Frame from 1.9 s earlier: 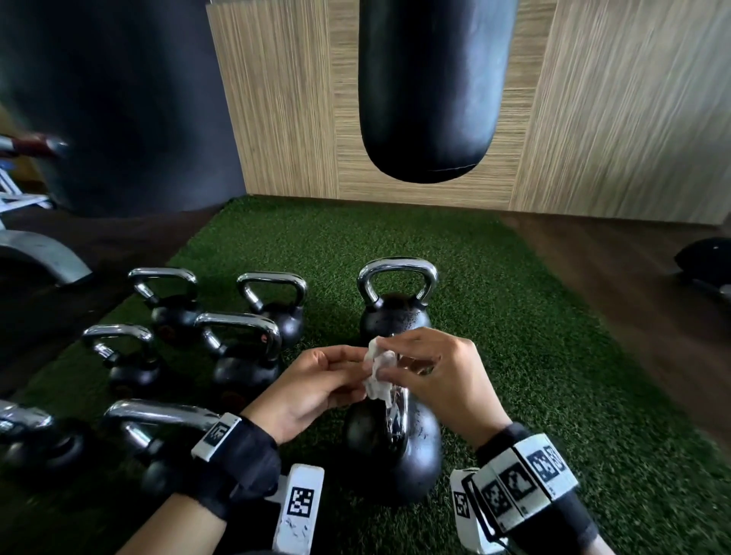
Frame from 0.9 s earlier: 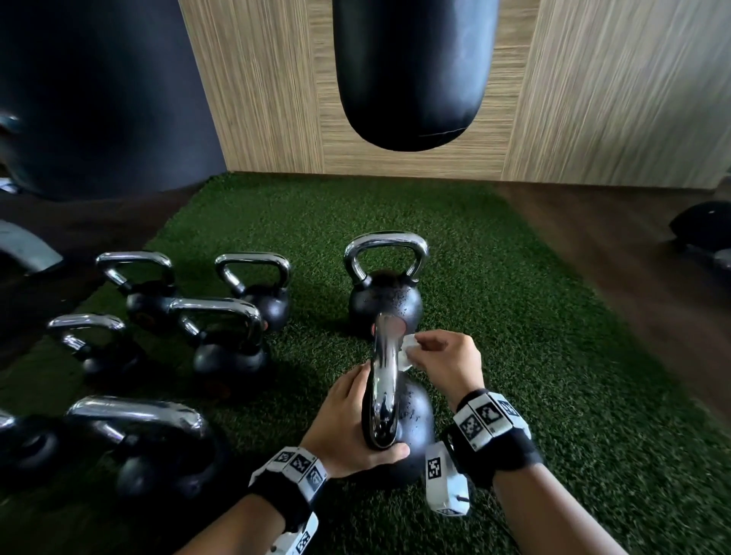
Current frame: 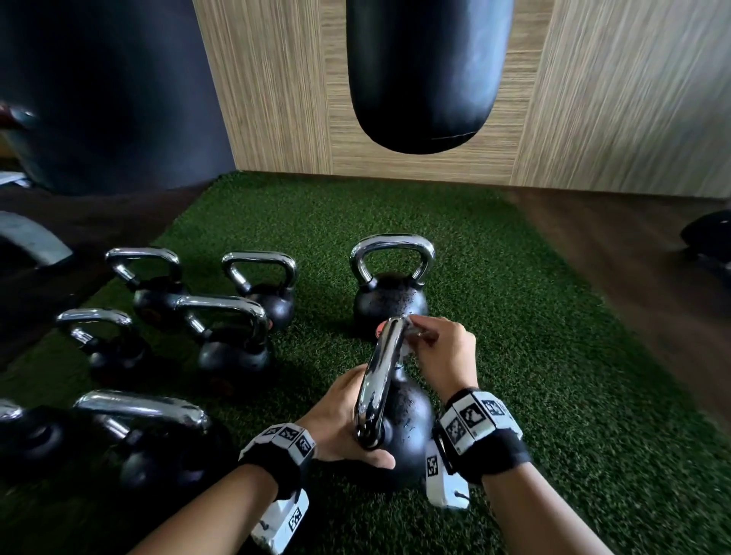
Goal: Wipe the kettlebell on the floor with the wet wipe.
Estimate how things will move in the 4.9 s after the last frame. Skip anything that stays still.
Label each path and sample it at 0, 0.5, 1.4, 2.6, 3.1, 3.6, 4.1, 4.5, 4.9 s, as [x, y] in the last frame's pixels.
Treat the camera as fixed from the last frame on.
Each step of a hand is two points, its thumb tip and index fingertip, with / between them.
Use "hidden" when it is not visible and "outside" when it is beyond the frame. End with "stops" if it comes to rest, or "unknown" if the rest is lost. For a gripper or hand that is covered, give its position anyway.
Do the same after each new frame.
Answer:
white wet wipe: [409, 331] [390, 343] [385, 455] [395, 400] [404, 345] [374, 343] [414, 340] [409, 346] [439, 385]
left hand: [390, 465]/[388, 373] [393, 464]/[386, 367] [388, 464]/[384, 373] [391, 464]/[386, 376] [391, 465]/[380, 371] [395, 466]/[386, 372] [384, 450]/[380, 333] [378, 412]/[389, 348] [340, 383]/[411, 330]
right hand: [415, 334]/[409, 317] [400, 369]/[384, 352] [379, 441]/[381, 427] [386, 392]/[375, 377] [398, 359]/[409, 345] [405, 347]/[407, 345] [416, 341]/[407, 303] [403, 339]/[393, 331] [439, 368]/[432, 359]

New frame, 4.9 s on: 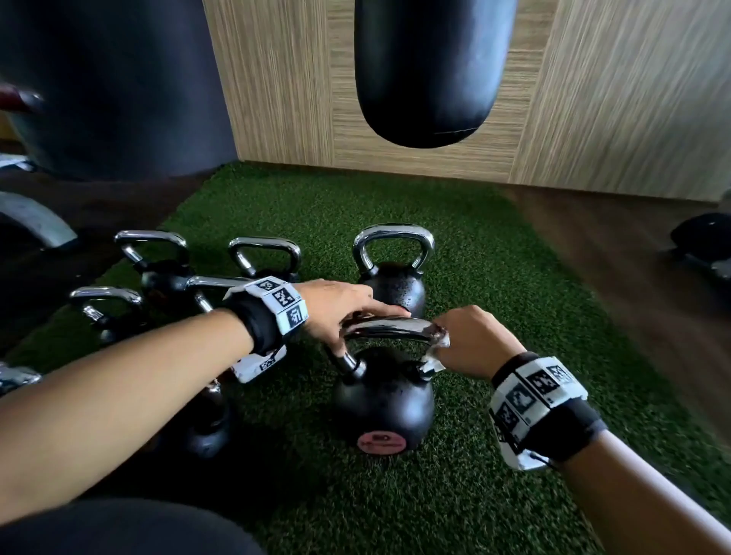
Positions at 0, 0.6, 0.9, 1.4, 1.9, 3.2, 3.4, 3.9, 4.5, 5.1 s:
white wet wipe: [435, 362] [446, 274] [433, 238] [414, 223] [402, 223] [426, 278] [405, 257] [391, 229] [387, 218] [355, 236]
black kettlebell with chrome handle: [392, 275] [392, 275] [392, 275] [389, 273] [382, 262] [384, 256] [384, 256] [384, 256] [394, 288] [391, 284]
left hand: [344, 357]/[412, 309] [335, 277]/[355, 271] [370, 282]/[350, 271] [390, 264]/[376, 273] [384, 260]/[384, 263] [376, 280]/[366, 286] [394, 240]/[398, 259] [382, 218]/[390, 217] [388, 220]/[389, 212] [351, 236]/[351, 233]
right hand: [436, 346]/[430, 339] [442, 272]/[451, 255] [428, 237]/[416, 220] [414, 221]/[410, 212] [402, 221]/[393, 219] [427, 278]/[423, 274] [407, 260]/[408, 253] [396, 231]/[411, 208] [401, 266]/[408, 266] [401, 263]/[407, 266]

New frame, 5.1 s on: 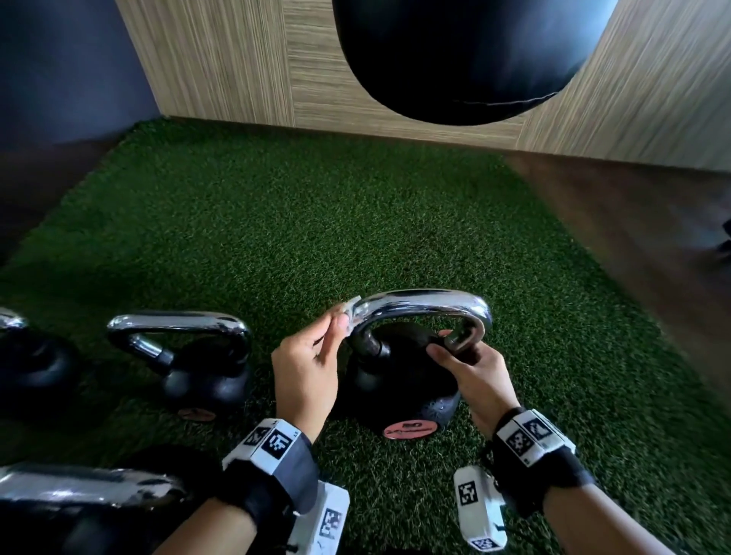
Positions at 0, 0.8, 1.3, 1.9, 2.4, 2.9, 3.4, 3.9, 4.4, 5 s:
white wet wipe: [349, 311] [350, 343] [408, 301] [419, 272] [415, 291] [400, 351] [387, 388] [386, 298] [459, 293] [437, 297]
left hand: [342, 317]/[340, 302] [366, 338]/[361, 354] [402, 306]/[392, 325] [419, 273]/[418, 265] [414, 299]/[417, 292] [394, 372]/[400, 350] [398, 401]/[401, 373] [372, 317]/[373, 289] [379, 322]/[394, 311] [384, 361]/[389, 328]
right hand: [431, 350]/[435, 339] [433, 358]/[444, 348] [434, 382]/[418, 367] [408, 361]/[424, 324] [410, 362]/[427, 325] [404, 358]/[421, 329] [402, 364]/[415, 333] [409, 334]/[406, 298] [459, 306]/[464, 295] [429, 306]/[432, 314]

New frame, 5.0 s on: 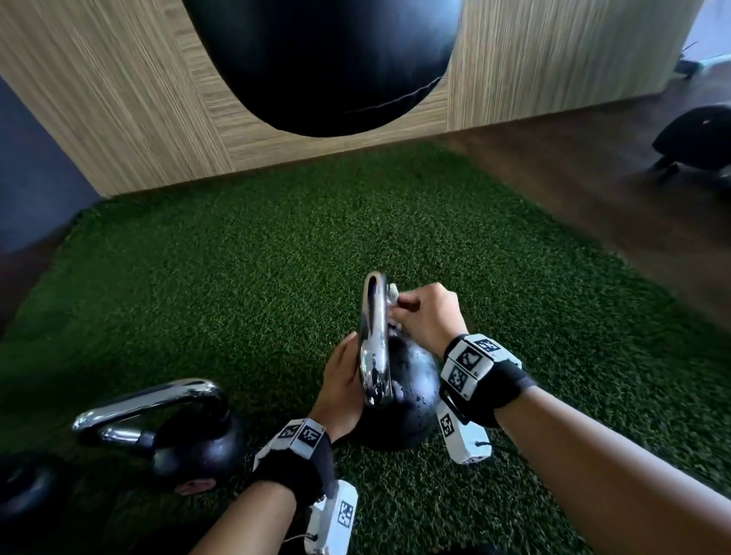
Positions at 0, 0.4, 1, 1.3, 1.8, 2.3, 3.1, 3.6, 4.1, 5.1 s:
white wet wipe: [393, 298] [385, 272] [390, 290] [392, 340] [394, 394] [395, 370] [390, 357] [353, 320] [361, 300] [399, 298]
left hand: [363, 373]/[360, 341] [366, 384]/[356, 348] [361, 359]/[361, 350] [370, 372]/[364, 350] [378, 364]/[363, 356] [375, 370]/[364, 348] [352, 371]/[354, 350] [356, 362]/[358, 340] [359, 358]/[359, 336] [407, 365]/[359, 356]
right hand: [388, 309]/[394, 315] [392, 287]/[388, 292] [398, 295]/[391, 291] [396, 351]/[391, 347] [391, 401]/[403, 409] [402, 385]/[399, 396] [380, 361]/[371, 361] [370, 330]/[380, 345] [392, 300]/[388, 308] [392, 291]/[356, 265]

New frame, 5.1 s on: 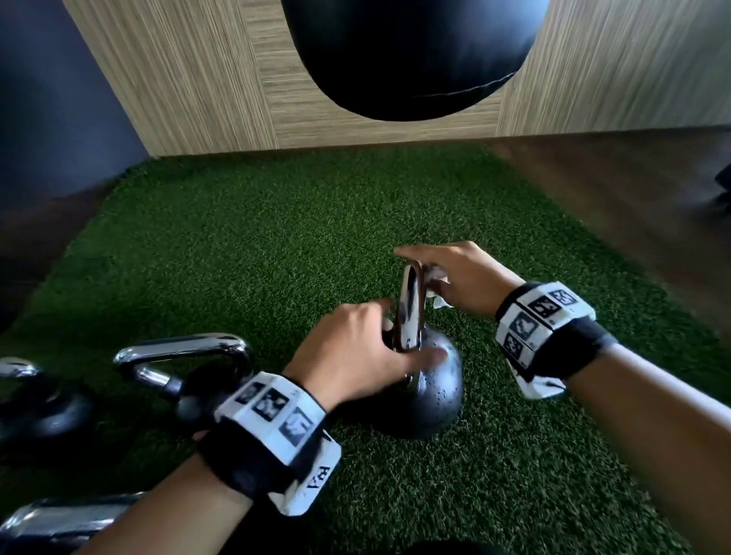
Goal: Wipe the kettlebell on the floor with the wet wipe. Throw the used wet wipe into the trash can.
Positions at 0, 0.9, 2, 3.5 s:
white wet wipe: [436, 288] [453, 319] hidden hidden
black kettlebell with chrome handle: [416, 366] [392, 366] hidden hidden
left hand: [444, 350]/[392, 337] [358, 327]/[378, 291] unknown
right hand: [430, 281]/[399, 249] [464, 307]/[454, 297] unknown

